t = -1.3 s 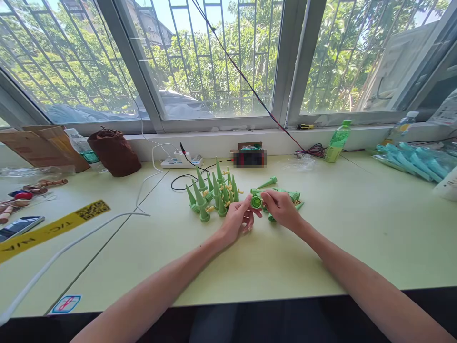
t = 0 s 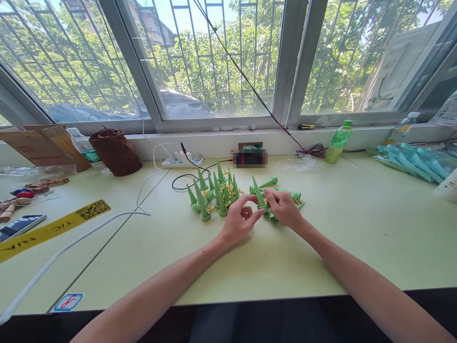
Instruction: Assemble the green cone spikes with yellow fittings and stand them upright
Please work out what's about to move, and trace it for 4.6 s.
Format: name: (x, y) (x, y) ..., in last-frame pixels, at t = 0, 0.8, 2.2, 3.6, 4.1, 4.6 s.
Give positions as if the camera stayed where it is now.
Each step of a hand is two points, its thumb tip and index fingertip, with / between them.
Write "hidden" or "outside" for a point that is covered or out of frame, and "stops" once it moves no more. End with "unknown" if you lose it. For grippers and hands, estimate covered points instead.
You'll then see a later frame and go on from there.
left hand: (266, 213)/(261, 203) (257, 201)/(257, 210) (263, 207)/(258, 202) (266, 213)/(258, 210) (262, 209)/(261, 204) (256, 199)/(259, 219)

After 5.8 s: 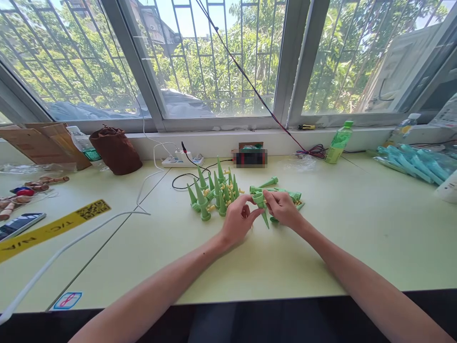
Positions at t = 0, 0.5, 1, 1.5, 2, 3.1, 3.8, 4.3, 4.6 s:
left hand: (263, 209)/(257, 204) (260, 207)/(258, 201) (253, 194)/(262, 214) (257, 198)/(264, 218) (264, 210)/(263, 210) (261, 204)/(257, 215) (266, 210)/(260, 218) (262, 202)/(261, 213) (261, 200)/(259, 210)

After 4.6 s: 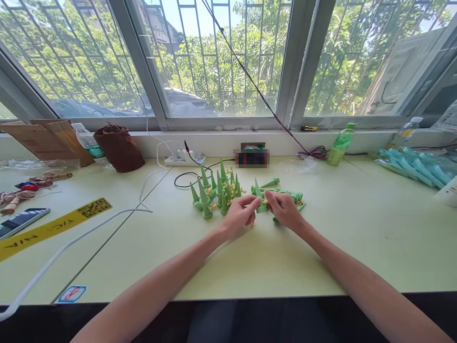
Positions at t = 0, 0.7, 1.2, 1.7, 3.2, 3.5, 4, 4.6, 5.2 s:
left hand: (262, 200)/(260, 210) (262, 201)/(260, 213) (262, 202)/(259, 215) (259, 198)/(257, 213) (260, 207)/(258, 206) (260, 206)/(257, 203) (262, 208)/(254, 209) (259, 209)/(254, 212) (260, 204)/(256, 206)
right hand: (266, 193)/(275, 210) (258, 205)/(270, 212) (258, 207)/(271, 213) (254, 207)/(272, 214) (257, 217)/(256, 223) (261, 215)/(262, 220) (263, 196)/(262, 199) (266, 194)/(263, 192) (265, 192)/(264, 195)

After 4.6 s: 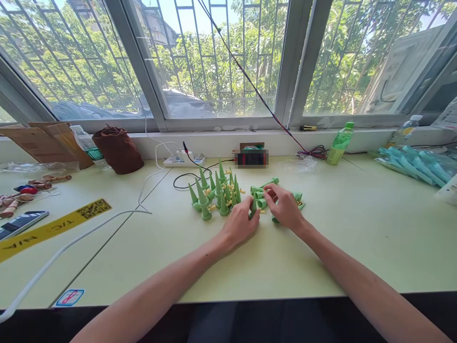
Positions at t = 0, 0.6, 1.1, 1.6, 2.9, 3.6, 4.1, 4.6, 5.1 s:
green cone spike with yellow fitting: (254, 206) (255, 204) (255, 204) (255, 204) (255, 204) (253, 201) (251, 199) stops
left hand: (258, 210)/(254, 212) (260, 204)/(256, 207) (261, 206)/(257, 200) (261, 205)/(257, 205) (260, 209)/(255, 211) (257, 204)/(254, 209) (256, 202)/(253, 206) stops
right hand: (265, 194)/(262, 192) (265, 192)/(264, 195) (261, 194)/(267, 203) (260, 198)/(263, 204) (262, 195)/(260, 197) (263, 194)/(261, 198) (261, 198)/(261, 203) (264, 195)/(263, 201) (266, 193)/(266, 199)

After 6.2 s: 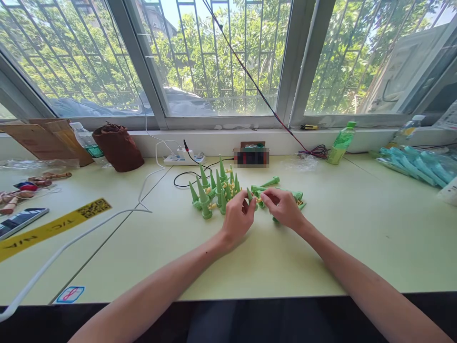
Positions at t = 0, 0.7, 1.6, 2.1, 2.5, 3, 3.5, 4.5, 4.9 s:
right hand: (262, 196)/(261, 202) (261, 195)/(267, 207) (261, 196)/(264, 206) (261, 196)/(271, 208) (261, 195)/(270, 210) (260, 195)/(268, 210) (259, 197)/(260, 203) (261, 193)/(267, 206) (260, 195)/(268, 208)

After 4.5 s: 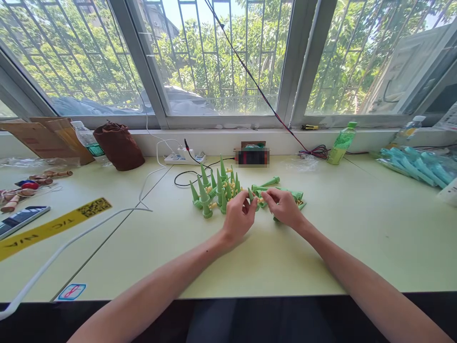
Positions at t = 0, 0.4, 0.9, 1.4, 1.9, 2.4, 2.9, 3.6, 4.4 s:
right hand: (261, 193)/(268, 206) (261, 194)/(268, 208) (259, 198)/(259, 202) (261, 195)/(265, 205) (260, 197)/(263, 205) (259, 198)/(259, 199) stops

